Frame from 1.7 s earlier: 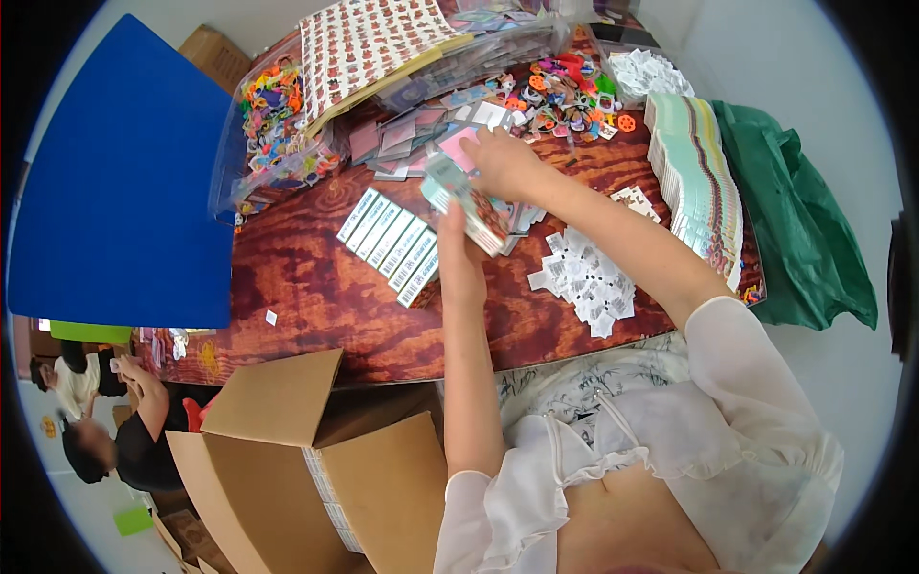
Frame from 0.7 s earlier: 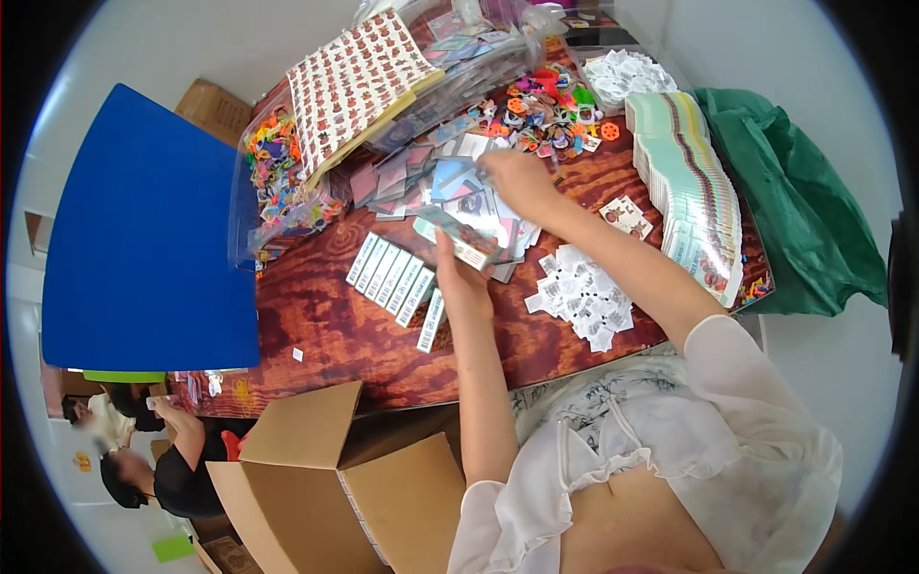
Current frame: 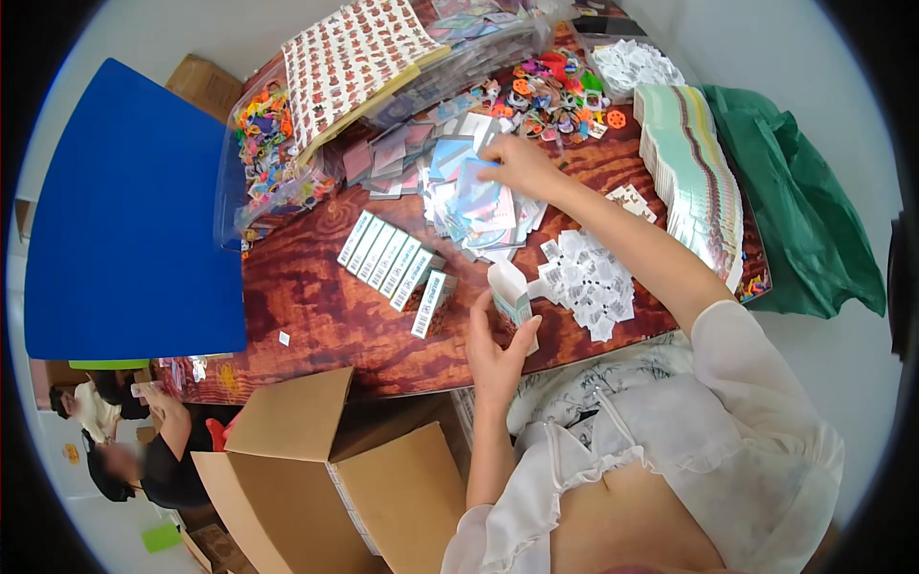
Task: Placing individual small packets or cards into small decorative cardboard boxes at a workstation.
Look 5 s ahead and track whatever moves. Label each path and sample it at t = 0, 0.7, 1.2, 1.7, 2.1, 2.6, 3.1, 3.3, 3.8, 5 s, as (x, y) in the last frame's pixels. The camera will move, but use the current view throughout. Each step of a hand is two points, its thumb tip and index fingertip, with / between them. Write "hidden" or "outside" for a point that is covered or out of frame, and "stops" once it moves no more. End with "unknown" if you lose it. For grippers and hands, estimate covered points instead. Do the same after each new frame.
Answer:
small mint-green printed box: (511, 298) (520, 331) (531, 308) (528, 287) (528, 283) (526, 285) (522, 287) (523, 288) (528, 286) (510, 295)
light blue card packet: (475, 184) (544, 301) (535, 307) (532, 282) (531, 276) (530, 279) (526, 280) (527, 283) (532, 281) (514, 287)
red plastic toy: (553, 66) (553, 66) (553, 66) (555, 81) (557, 92) (551, 115) stops
left hand: (533, 319)/(495, 293) (541, 341)/(499, 305) (540, 329)/(505, 288) (541, 311)/(501, 270) (541, 308)/(501, 265) (541, 311)/(501, 268) (541, 311)/(497, 269) (544, 313)/(500, 271) (544, 312)/(503, 272) (535, 312)/(484, 279)
right hand: (482, 178)/(489, 167) (563, 294)/(570, 291) (606, 222)/(604, 229) (516, 89)/(521, 70) (525, 154)/(527, 124) (524, 80)/(547, 68) (487, 101)/(489, 95) (482, 105)/(485, 101) (535, 122)/(533, 122) (522, 207)/(524, 205)

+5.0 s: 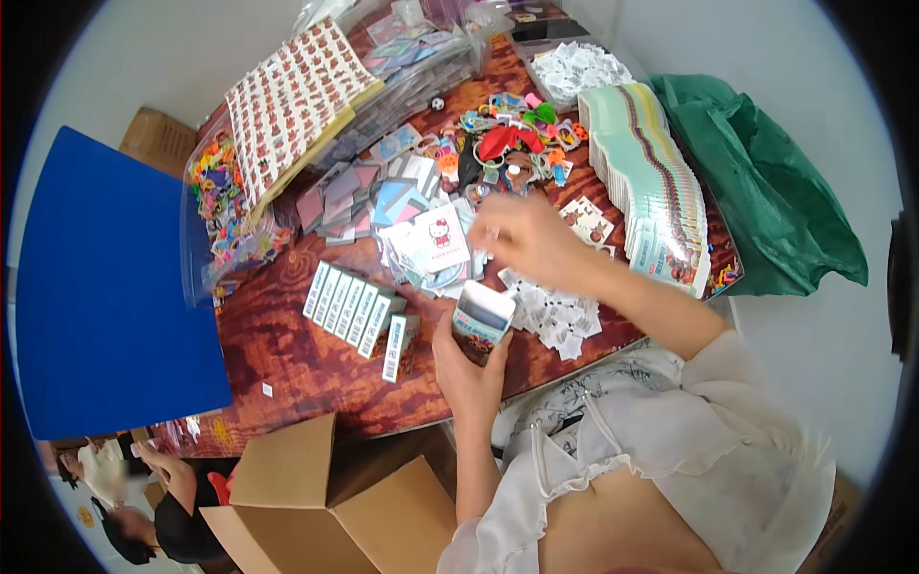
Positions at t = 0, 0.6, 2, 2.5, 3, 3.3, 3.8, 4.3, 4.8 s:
small mint-green printed box: (480, 323) (488, 318) (497, 325) (499, 341) (491, 341) (512, 342) (501, 337) (489, 340) (490, 341)
green plastic toy: (543, 113) (543, 113) (556, 238) (533, 287) (509, 335) (534, 336) (510, 334) (499, 335) (500, 335)
left hand: (506, 336)/(452, 310) (511, 340)/(464, 309) (525, 345)/(475, 312) (521, 351)/(479, 320) (516, 351)/(470, 321) (529, 352)/(487, 317) (522, 354)/(480, 325) (511, 355)/(462, 328) (511, 357)/(464, 329)
right hand: (479, 238)/(481, 235) (448, 127)/(446, 122) (553, 223)/(539, 215) (511, 331)/(500, 314) (522, 340)/(508, 320) (550, 340)/(540, 332) (595, 271)/(594, 263) (603, 247)/(604, 245) (576, 243)/(573, 239)

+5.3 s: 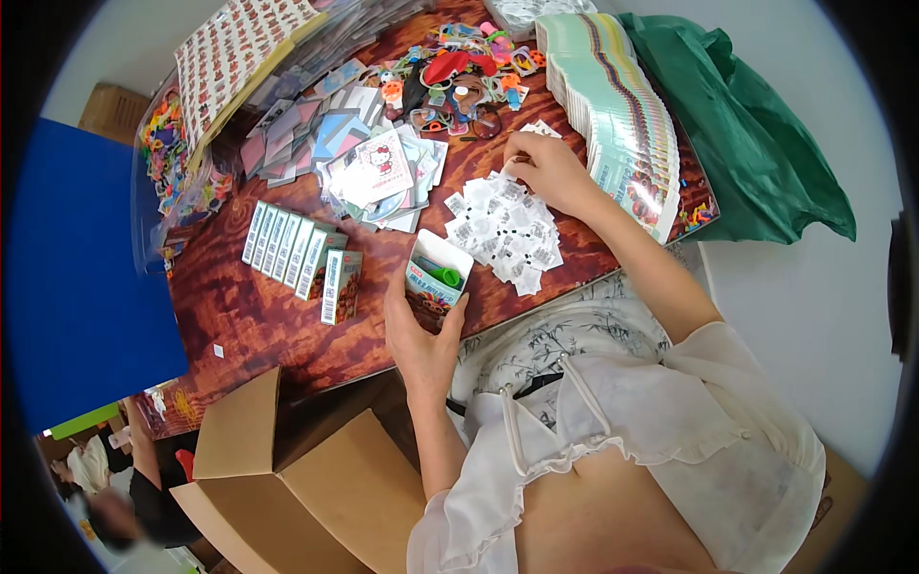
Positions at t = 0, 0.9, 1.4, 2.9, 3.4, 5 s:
small mint-green printed box: (435, 280) (437, 278) (438, 282) (473, 277) (481, 285) (352, 280)
left hand: (458, 300)/(403, 269) (461, 300)/(404, 268) (467, 293)/(408, 270) (471, 296)/(427, 259) (475, 294)/(435, 263) (366, 297)/(321, 272)
right hand: (511, 168)/(516, 163) (485, 189)/(485, 182) (460, 266)/(450, 254) (486, 256)/(475, 236) (492, 269)/(486, 258) (466, 272)/(449, 264)

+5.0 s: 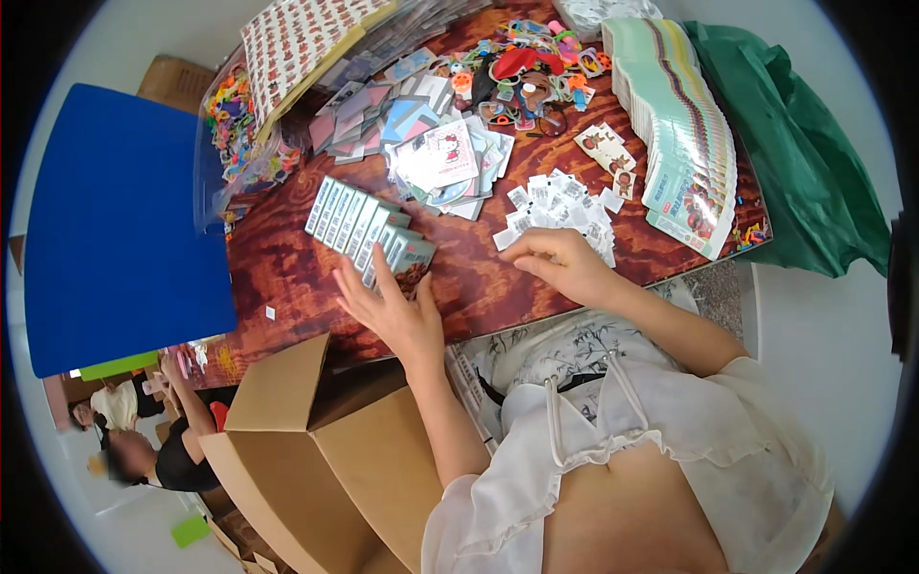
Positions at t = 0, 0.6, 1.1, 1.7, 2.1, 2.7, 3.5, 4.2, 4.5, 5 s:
small mint-green printed box: (408, 258) (386, 227) (387, 230) (347, 227) stops
small mint-green printed box: (689, 214) (696, 202) (695, 206) (422, 293) (388, 267) (399, 287) (507, 269) (540, 290) (529, 293) (513, 299)
row of mint-green boxes: (350, 221) (343, 200) (339, 196) (356, 200) (331, 195) (311, 194) stops
small mint-green printed box: (389, 248) (377, 216) (371, 219) (394, 226) (351, 217) (334, 219) stops
left hand: (420, 276)/(378, 248) (390, 245)/(357, 208) (351, 204)/(303, 192) (317, 165)/(311, 183) (322, 168)/(305, 186) (313, 141)/(290, 155) (254, 506)/(226, 479) (512, 300)/(456, 203) (564, 332)/(561, 293) (538, 302)/(530, 265)
right hand: (519, 262)/(503, 253) (696, 223)/(705, 194) (711, 212)/(721, 187) (434, 274)/(429, 265) (388, 253)/(387, 244) (412, 260)/(413, 253) (521, 241)/(516, 238) (564, 259)/(559, 253) (539, 324)/(528, 314) (524, 294)/(533, 273)

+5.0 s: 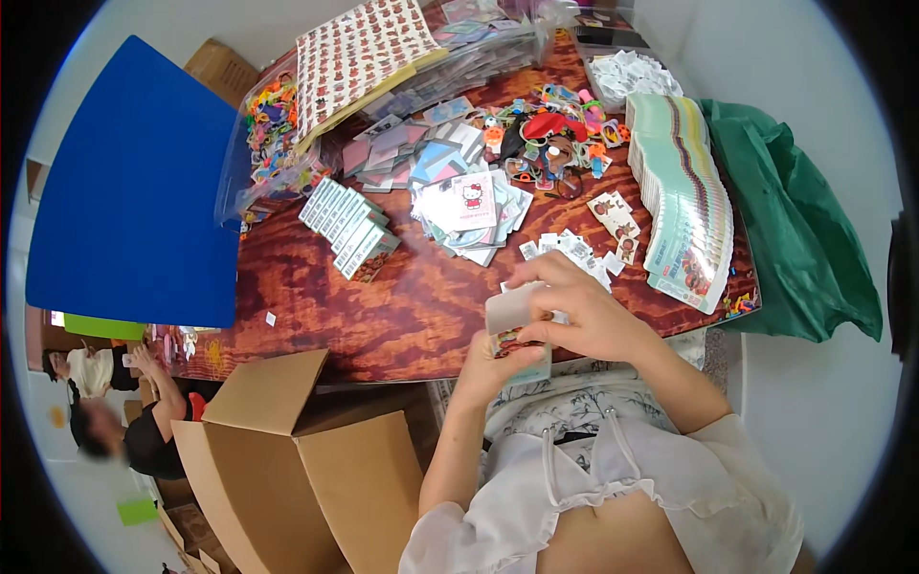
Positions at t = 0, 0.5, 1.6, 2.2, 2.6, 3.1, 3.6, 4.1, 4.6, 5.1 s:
small mint-green printed box: (520, 342) (540, 348) (554, 314) (556, 333) (549, 339) (549, 352) (540, 353) (533, 358) (448, 324) (489, 305)
Hello Kitty card packet: (467, 201) (467, 201) (467, 201) (467, 201) (467, 201) (467, 201) (467, 201) (467, 201) (467, 201) (485, 197)
left hand: (539, 351)/(535, 317) (542, 349)/(547, 322) (536, 341)/(511, 283) (530, 345)/(519, 311) (524, 350)/(513, 316) (529, 354)/(511, 321) (523, 356)/(501, 317) (509, 351)/(501, 310) (495, 345)/(440, 297) (512, 332)/(462, 292)
right hand: (529, 340)/(539, 322) (547, 336)/(561, 326) (563, 297)/(564, 256) (568, 303)/(567, 282) (565, 316)/(560, 293) (550, 325)/(554, 317) (548, 324)/(544, 317) (552, 322)/(540, 310) (499, 267)/(496, 254) (499, 184)/(491, 161)

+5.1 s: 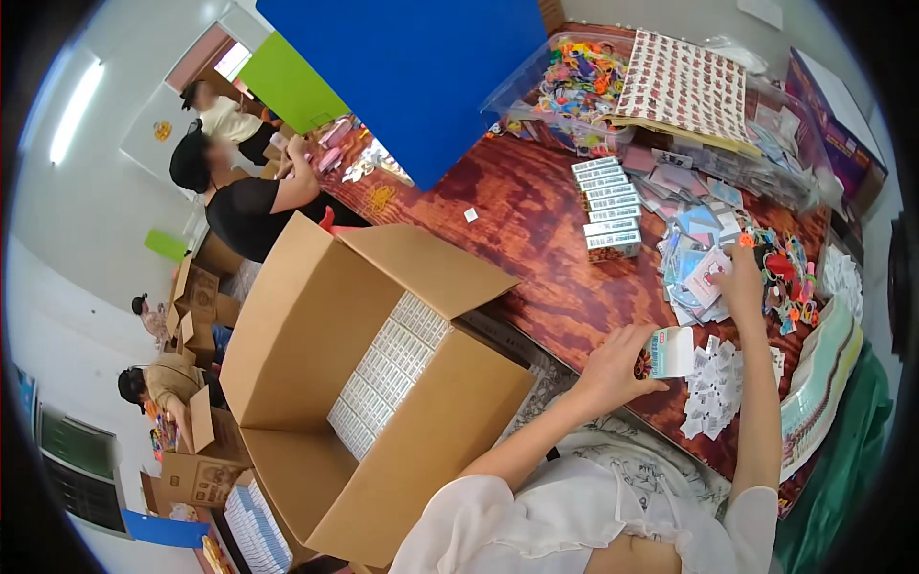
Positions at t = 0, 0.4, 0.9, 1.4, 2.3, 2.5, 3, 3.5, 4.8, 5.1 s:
small mint-green printed box: (663, 353) (668, 335) (671, 351) (676, 359) (637, 365) (638, 361) (644, 364) (644, 356) (647, 344) (642, 342)
Hello Kitty card packet: (709, 276) (710, 343) (709, 355) (697, 360) (652, 365) (651, 361) (655, 364) hidden (660, 340) (655, 341)
left hand: (659, 385)/(655, 328) (668, 367)/(655, 312) (661, 377)/(660, 321) (664, 381)/(669, 330) (635, 387)/(641, 337) (636, 383)/(642, 332) (639, 394)/(646, 339) (639, 381)/(643, 330) (637, 366)/(646, 311) (634, 369)/(640, 315)
right hand: (720, 274)/(727, 253) (717, 346)/(715, 337) (717, 366)/(718, 353) (697, 367)/(712, 362) (729, 392)/(732, 392) (751, 371)/(753, 372) (767, 357)/(778, 345) (771, 352)/(776, 350) (791, 285)/(786, 285) (781, 300)/(783, 300)

